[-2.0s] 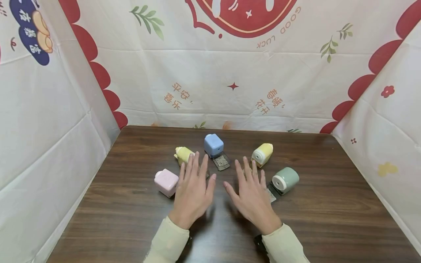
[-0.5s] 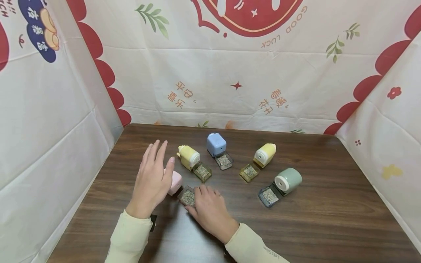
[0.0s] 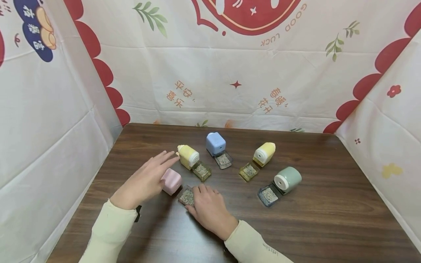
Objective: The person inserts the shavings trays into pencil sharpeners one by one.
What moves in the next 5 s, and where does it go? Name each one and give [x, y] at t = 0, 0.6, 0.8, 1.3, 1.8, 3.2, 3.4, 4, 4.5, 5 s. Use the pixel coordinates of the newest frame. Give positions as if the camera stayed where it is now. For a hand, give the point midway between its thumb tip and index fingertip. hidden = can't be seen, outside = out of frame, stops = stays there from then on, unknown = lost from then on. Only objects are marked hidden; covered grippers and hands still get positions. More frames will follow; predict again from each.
pinkish translucent shavings tray: [187, 197] [187, 197] [187, 197] [183, 196] [183, 193] [181, 191] [181, 192] [180, 191] [179, 191] [177, 191]
left hand: [175, 166] [182, 181] stops
right hand: [198, 199] [198, 200] [198, 200] [193, 199] [191, 193] [192, 185] [195, 187] [193, 200] [191, 198] [190, 196]

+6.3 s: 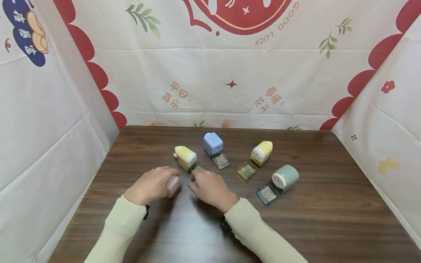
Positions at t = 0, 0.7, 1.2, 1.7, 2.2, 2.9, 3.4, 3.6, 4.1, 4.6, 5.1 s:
left hand: [181, 185] [187, 175] [189, 161] [195, 144] [195, 149] [192, 156] [192, 155] [192, 154] [192, 154] [194, 153] [192, 150]
right hand: [197, 183] [206, 162] [208, 175] [208, 175] [208, 175] [208, 174] [205, 169] [203, 167] [202, 165] [206, 160] [209, 172]

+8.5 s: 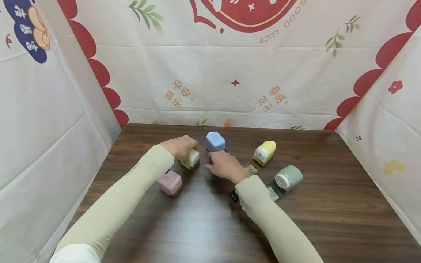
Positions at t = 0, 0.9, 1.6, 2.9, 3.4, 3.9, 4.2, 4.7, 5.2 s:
clear gray shavings tray: [225, 160] [219, 161] [220, 160] [218, 155] stops
left hand: [198, 155] [215, 140] [227, 139] stops
right hand: [214, 167] [229, 158] [230, 158] [227, 153] [227, 151] [232, 160] [232, 161] [231, 161] [230, 159]

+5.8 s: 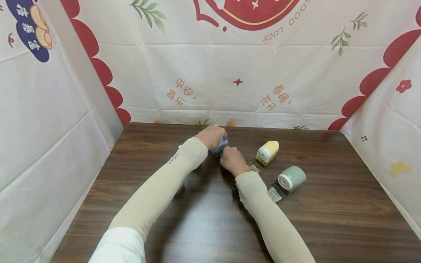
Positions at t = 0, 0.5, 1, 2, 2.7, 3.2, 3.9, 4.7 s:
left hand: [230, 140] [231, 140] [232, 140] [251, 144] [277, 198] [277, 198] [280, 194] [286, 190]
right hand: [230, 157] [228, 161] [245, 161] [295, 167] [299, 177] stops

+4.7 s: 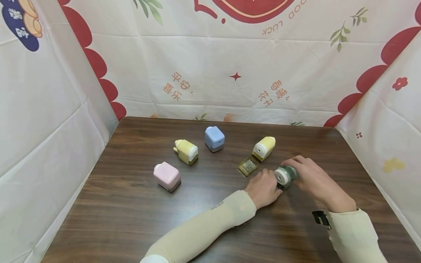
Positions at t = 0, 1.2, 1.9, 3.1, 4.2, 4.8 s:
left hand: [282, 186] [277, 188] [282, 191] [275, 181] [254, 168] [256, 165]
right hand: [294, 175] [294, 175] [294, 175] [294, 174] [278, 144] [271, 140]

